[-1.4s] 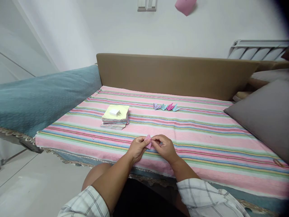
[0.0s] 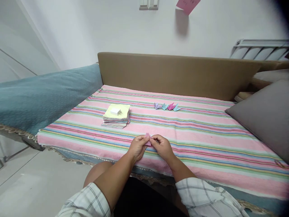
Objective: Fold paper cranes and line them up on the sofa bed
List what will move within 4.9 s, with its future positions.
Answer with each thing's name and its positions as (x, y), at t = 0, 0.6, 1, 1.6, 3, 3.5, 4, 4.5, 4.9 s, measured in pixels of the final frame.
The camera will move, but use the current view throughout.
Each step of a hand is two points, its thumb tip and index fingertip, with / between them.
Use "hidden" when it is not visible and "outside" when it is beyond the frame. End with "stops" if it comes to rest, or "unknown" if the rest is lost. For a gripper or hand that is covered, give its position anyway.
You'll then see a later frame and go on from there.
light pink paper crane: (148, 140) (148, 140) (148, 141) (147, 139) (148, 141) (152, 136) (154, 134) (153, 135) (151, 136)
right hand: (150, 140)/(150, 140) (152, 138)/(151, 140) (151, 138)/(151, 140) (147, 142)/(148, 141) (145, 145)/(147, 146) (147, 141)/(149, 143) (150, 139)/(152, 137) stops

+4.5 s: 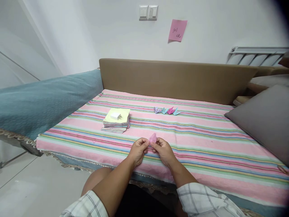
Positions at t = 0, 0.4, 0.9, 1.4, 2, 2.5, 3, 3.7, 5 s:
left hand: (151, 142)/(147, 142) (151, 142)/(148, 142) (151, 142)/(149, 143) (151, 143)/(148, 143) (149, 141)/(148, 143) (152, 142)/(150, 142) (150, 141)/(149, 143) (150, 139)/(149, 144) (154, 135)/(155, 142)
right hand: (151, 143)/(152, 142) (149, 143)/(150, 142) (153, 142)/(151, 144) (153, 142)/(150, 145) (152, 143)/(150, 142) (152, 142)/(151, 140) (154, 140)/(151, 144) (153, 141)/(151, 141) (154, 138)/(154, 148)

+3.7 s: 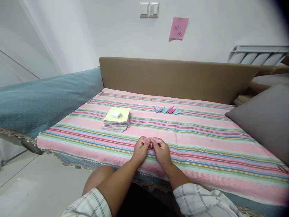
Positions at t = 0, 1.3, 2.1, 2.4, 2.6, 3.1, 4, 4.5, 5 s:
right hand: (153, 140)/(151, 140) (154, 137)/(154, 147) (153, 136)/(153, 145) stops

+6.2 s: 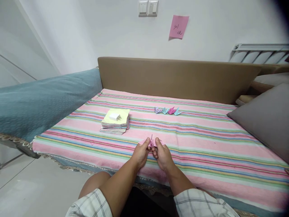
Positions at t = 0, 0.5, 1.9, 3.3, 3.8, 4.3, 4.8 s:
light pink paper crane: (152, 143) (152, 142) (151, 142) (150, 144) (150, 149) (153, 146) (161, 126)
left hand: (150, 137)/(150, 148) (150, 136)/(153, 146) (145, 135)/(151, 138) (143, 134)/(146, 135) (145, 137)/(148, 142) (143, 136)/(146, 140) (143, 137)/(143, 141)
right hand: (157, 137)/(152, 147) (157, 137)/(154, 144) (157, 137)/(157, 138) (158, 137)/(157, 139) (156, 144)/(154, 141) (156, 142)/(156, 142) (164, 125)/(165, 128)

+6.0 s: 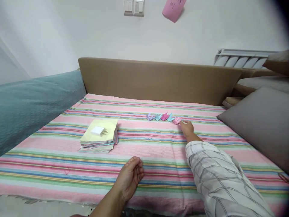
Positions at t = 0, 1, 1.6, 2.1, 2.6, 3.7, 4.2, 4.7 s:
yellow paper sheet: (100, 130) (100, 130) (103, 131) (106, 133) (140, 144) (153, 170) (152, 169) (150, 166)
left hand: (141, 158)/(139, 163) (107, 143)/(106, 142) (102, 137)/(93, 134) (98, 136)/(91, 134) (101, 135)/(89, 131) (140, 174)/(143, 176) (138, 173)/(145, 170) (138, 173)/(144, 169)
right hand: (180, 122)/(183, 121) (119, 140)/(116, 138) (113, 142)/(113, 143) (118, 141)/(117, 142) (148, 154)/(146, 156) outside/(173, 214) (164, 159)/(162, 156) (161, 175)/(156, 166)

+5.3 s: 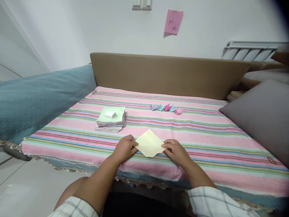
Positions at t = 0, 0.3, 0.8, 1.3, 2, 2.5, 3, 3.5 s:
left hand: (138, 148)/(139, 146) (137, 146)/(133, 146) (137, 141)/(132, 145) (137, 141)/(132, 145) (145, 150)/(151, 146) (150, 157)/(151, 146) (150, 156)/(150, 147) (150, 156)/(151, 145)
right hand: (165, 149)/(160, 146) (165, 148)/(163, 148) (164, 142)/(166, 148) (164, 142)/(167, 148) (163, 143)/(168, 148) (165, 142)/(165, 141) (155, 154)/(150, 145) (164, 153)/(162, 144)

